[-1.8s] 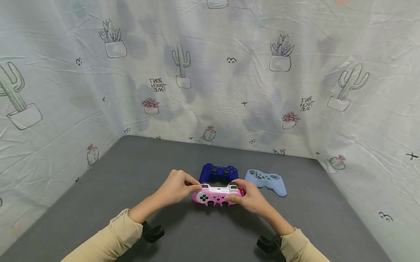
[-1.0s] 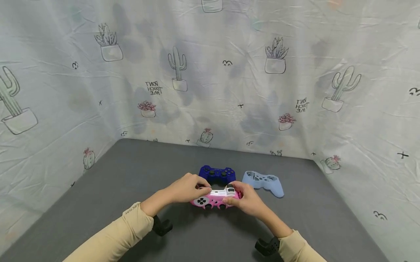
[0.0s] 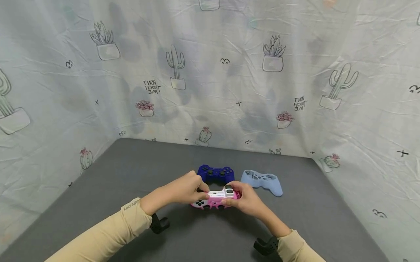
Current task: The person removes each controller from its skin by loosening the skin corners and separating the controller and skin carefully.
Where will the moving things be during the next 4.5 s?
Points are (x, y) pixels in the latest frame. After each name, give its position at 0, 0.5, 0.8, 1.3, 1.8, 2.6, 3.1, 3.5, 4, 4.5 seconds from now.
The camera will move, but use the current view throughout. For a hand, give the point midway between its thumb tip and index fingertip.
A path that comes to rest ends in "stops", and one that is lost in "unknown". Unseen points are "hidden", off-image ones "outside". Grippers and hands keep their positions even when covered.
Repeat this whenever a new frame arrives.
left hand: (202, 201) (204, 189) (199, 183) (191, 185) (193, 191) (198, 191) (197, 190) stops
right hand: (220, 199) (221, 200) (223, 200) (223, 200) (223, 199) (224, 195) (229, 193) stops

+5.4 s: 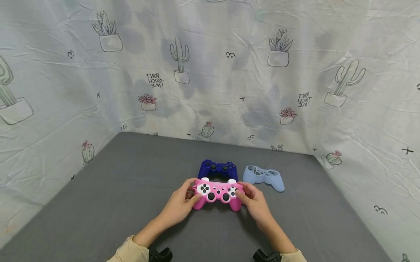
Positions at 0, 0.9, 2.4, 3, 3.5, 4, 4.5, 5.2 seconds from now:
pink silicone controller skin: (218, 195) (216, 200) stops
left hand: (198, 189) (199, 193) (199, 200) stops
right hand: (234, 189) (229, 199) (233, 204) stops

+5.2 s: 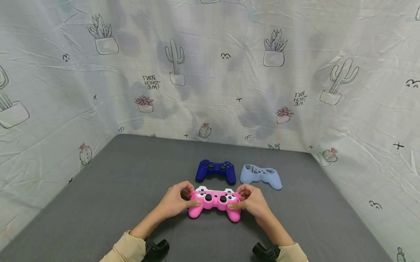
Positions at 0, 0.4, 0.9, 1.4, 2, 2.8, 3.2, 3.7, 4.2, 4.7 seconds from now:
left hand: (195, 201) (194, 201) (197, 198) (197, 200) (196, 200) (198, 203) (198, 205) (198, 204) (198, 204) (207, 202)

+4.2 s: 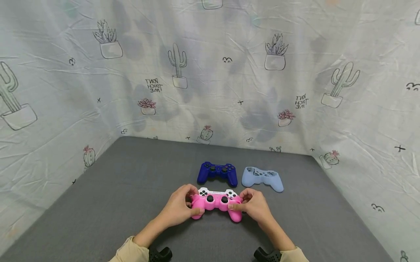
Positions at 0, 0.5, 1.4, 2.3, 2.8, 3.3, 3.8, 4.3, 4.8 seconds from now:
left hand: (198, 205) (208, 203) (212, 201) stops
right hand: (232, 204) (226, 201) (223, 200) (222, 198) (222, 199) (222, 201) (222, 203) stops

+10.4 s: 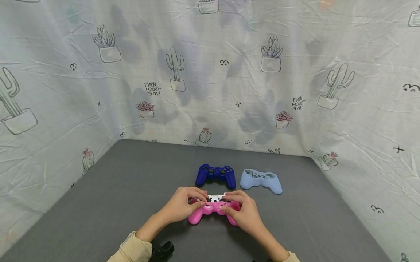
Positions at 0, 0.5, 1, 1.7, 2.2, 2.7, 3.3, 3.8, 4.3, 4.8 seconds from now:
pink silicone controller skin: (215, 208) (215, 207) (215, 206) (215, 206) (215, 204) (215, 205) (215, 204) (215, 204) (216, 200) (218, 200)
right hand: (219, 205) (219, 205) (219, 204) (220, 207) (224, 208) (230, 211) (232, 214) stops

